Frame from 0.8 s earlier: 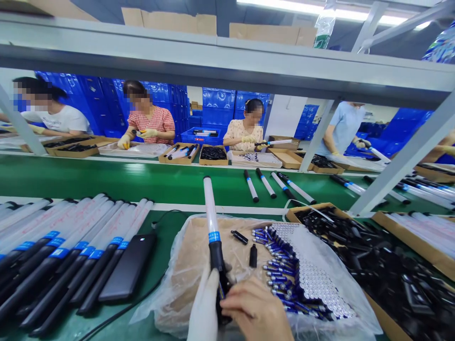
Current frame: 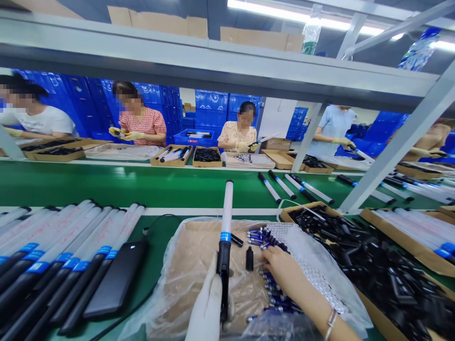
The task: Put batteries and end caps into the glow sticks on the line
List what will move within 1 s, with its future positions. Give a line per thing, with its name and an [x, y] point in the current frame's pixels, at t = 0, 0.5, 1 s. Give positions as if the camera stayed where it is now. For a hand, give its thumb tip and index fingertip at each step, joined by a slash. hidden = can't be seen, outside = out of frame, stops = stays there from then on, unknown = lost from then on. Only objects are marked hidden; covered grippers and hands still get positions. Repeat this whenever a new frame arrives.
small blue battery: hidden [263, 246] [228, 274]
right hand: [268, 264]/[263, 262] [267, 251]/[261, 249] [231, 271]/[230, 262]

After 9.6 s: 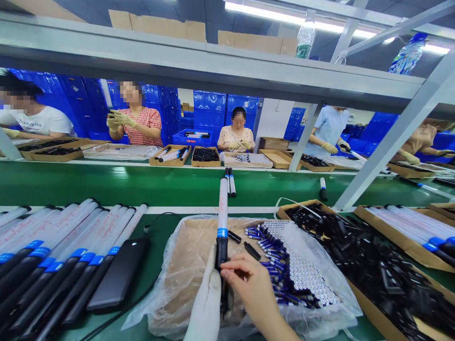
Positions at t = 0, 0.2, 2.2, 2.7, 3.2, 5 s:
right hand: [223, 269]/[220, 267] [231, 261]/[227, 255] [258, 267]/[252, 258] [323, 231]/[329, 235] [265, 260]/[263, 260] unknown

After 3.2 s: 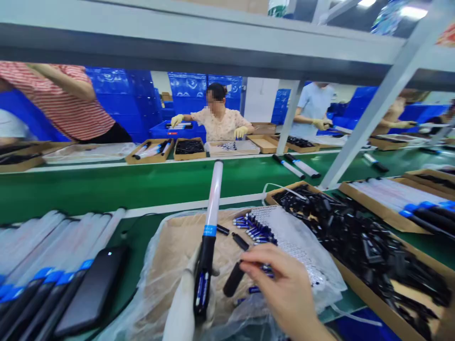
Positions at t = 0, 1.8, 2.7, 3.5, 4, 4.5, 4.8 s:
glow stick with black handle: hidden outside [143, 243] [207, 243] stops
small blue battery: hidden hidden hidden [227, 276] [209, 297] [210, 306] hidden
left hand: [196, 271]/[209, 270] outside [127, 318]/[132, 254] [206, 268]/[215, 260] [199, 271]/[208, 259] [198, 272]/[207, 260] [213, 274]/[203, 249]

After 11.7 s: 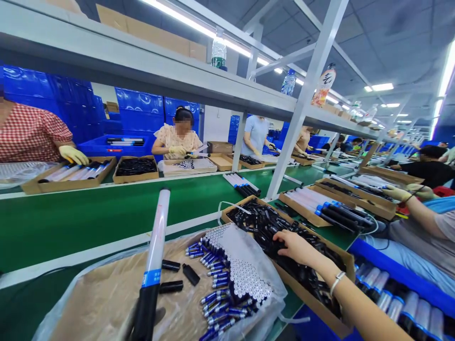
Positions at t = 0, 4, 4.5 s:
right hand: [282, 250]/[274, 242] [272, 223]/[270, 223] [270, 224]/[272, 223]

